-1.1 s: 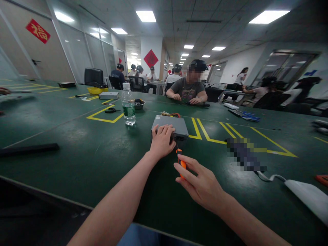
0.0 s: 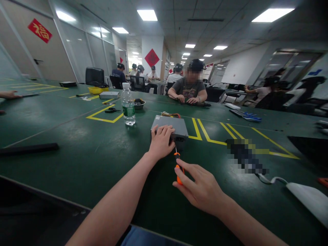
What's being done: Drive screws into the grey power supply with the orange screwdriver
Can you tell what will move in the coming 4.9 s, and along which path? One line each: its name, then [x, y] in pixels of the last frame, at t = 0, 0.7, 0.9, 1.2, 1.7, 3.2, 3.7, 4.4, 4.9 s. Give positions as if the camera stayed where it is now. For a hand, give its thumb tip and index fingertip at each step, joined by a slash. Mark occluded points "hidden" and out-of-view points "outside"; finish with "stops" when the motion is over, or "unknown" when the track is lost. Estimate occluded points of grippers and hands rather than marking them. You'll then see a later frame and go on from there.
orange and black screwdriver: [178, 165] [178, 159] [185, 160] [182, 161] [188, 156] [181, 160] [184, 158] [183, 161] [187, 154]
right hand: [178, 182]/[176, 172] [178, 178]/[175, 168] [185, 169]/[181, 163] [182, 169]/[177, 166] [185, 167]/[185, 163] [179, 169]/[177, 168] [179, 170]/[179, 166] [182, 168]/[177, 168] [185, 164]/[184, 162]

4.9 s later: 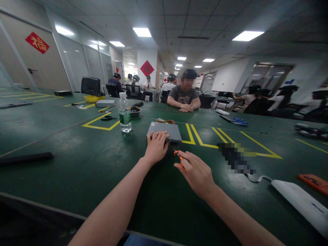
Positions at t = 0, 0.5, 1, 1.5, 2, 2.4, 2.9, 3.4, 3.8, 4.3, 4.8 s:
orange and black screwdriver: [179, 156] [184, 160] [196, 158] [195, 158] [183, 164] [185, 162] [185, 167] [185, 166] [182, 169] [184, 168] [186, 165]
right hand: [178, 166]/[177, 164] [184, 166]/[184, 161] [196, 163]/[196, 158] [195, 164]/[195, 159] [184, 172]/[179, 168] [187, 173]/[182, 167] [187, 174]/[179, 170] [186, 173]/[179, 169] [185, 176]/[175, 171] [186, 173]/[178, 170] [188, 172]/[179, 170]

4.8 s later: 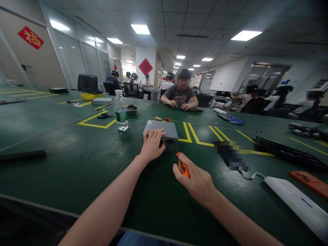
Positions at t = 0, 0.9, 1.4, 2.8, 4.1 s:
orange and black screwdriver: [181, 163] [180, 164] [181, 162] [181, 160] [167, 159]
right hand: [183, 170]/[173, 168] [182, 169]/[173, 167] [182, 169]/[175, 166] [181, 169]/[176, 165] [167, 166]/[167, 156]

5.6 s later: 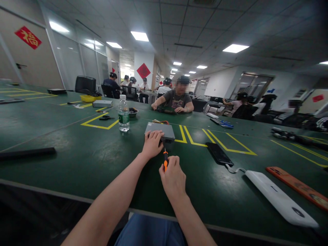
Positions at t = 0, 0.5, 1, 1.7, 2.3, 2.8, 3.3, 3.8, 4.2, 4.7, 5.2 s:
orange and black screwdriver: [166, 159] [172, 157] [166, 156] [169, 153] [170, 152] [172, 151] [171, 151] [178, 156] [183, 158] [186, 158] [189, 162]
left hand: [162, 142]/[165, 135] [162, 143]/[165, 135] [161, 143]/[165, 135] [161, 143]/[165, 135] [161, 143]/[165, 135] [162, 142]/[165, 135] [163, 141]/[165, 135] [162, 140]/[165, 135] [162, 141]/[165, 133] [152, 131]/[148, 129] [154, 134]/[152, 130]
right hand: [165, 164]/[168, 160] [172, 159]/[173, 163] [165, 161]/[165, 159] [168, 160]/[168, 156] [167, 158]/[168, 155] [168, 157]/[168, 154] [170, 158]/[172, 154] [179, 161]/[178, 157] [184, 163]/[184, 160] [186, 162]/[185, 158] [190, 166]/[189, 163]

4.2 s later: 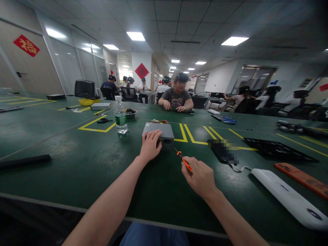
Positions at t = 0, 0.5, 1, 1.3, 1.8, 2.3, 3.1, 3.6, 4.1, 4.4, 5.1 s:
orange and black screwdriver: [183, 159] [185, 159] [189, 163] [188, 162] [189, 162] [187, 161] [180, 163] [176, 169] [164, 171] stops
grey power supply: [158, 134] [159, 137] [161, 138] [163, 137] [162, 136] [162, 136] [162, 137] [162, 136] [163, 134] stops
left hand: [160, 142]/[163, 133] [150, 132]/[146, 130] [152, 135]/[150, 131] [153, 133]/[147, 125] [165, 143]/[167, 136] [165, 144]/[166, 137] [163, 144]/[166, 137] [175, 147]/[179, 146] [168, 142]/[173, 142] stops
right hand: [184, 165]/[183, 161] [185, 163]/[185, 160] [191, 168]/[189, 164] [189, 168]/[187, 164] [190, 167]/[190, 163] [188, 167]/[187, 162] [181, 175]/[178, 167] [174, 182]/[176, 165] [214, 149]/[224, 143] [214, 150]/[225, 145] [229, 154]/[234, 151]

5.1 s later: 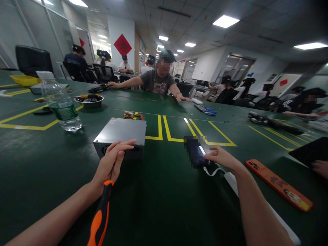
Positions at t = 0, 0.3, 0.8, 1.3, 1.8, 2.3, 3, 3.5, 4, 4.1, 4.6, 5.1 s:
orange and black screwdriver: [104, 205] [104, 205] [104, 205] [104, 206] [105, 203] [111, 199] [120, 202] [120, 198] [119, 192] [120, 192] [117, 191] [107, 192]
left hand: [123, 152]/[133, 148] [123, 152]/[132, 148] [123, 152]/[132, 149] [124, 152]/[133, 148] [124, 151]/[133, 148] [124, 150]/[133, 145] [113, 147]/[112, 130] [113, 152]/[113, 136] [119, 153]/[121, 138] [121, 153]/[125, 139] stops
right hand: [205, 155]/[210, 149] [204, 162]/[208, 149] [209, 145]/[207, 140] [203, 152]/[196, 148] [209, 157]/[203, 154] [177, 166]/[173, 158] [106, 222]/[101, 216] [115, 212]/[109, 208] [116, 206]/[110, 202] [116, 205]/[110, 201] [113, 204]/[111, 194] [103, 218]/[93, 204]

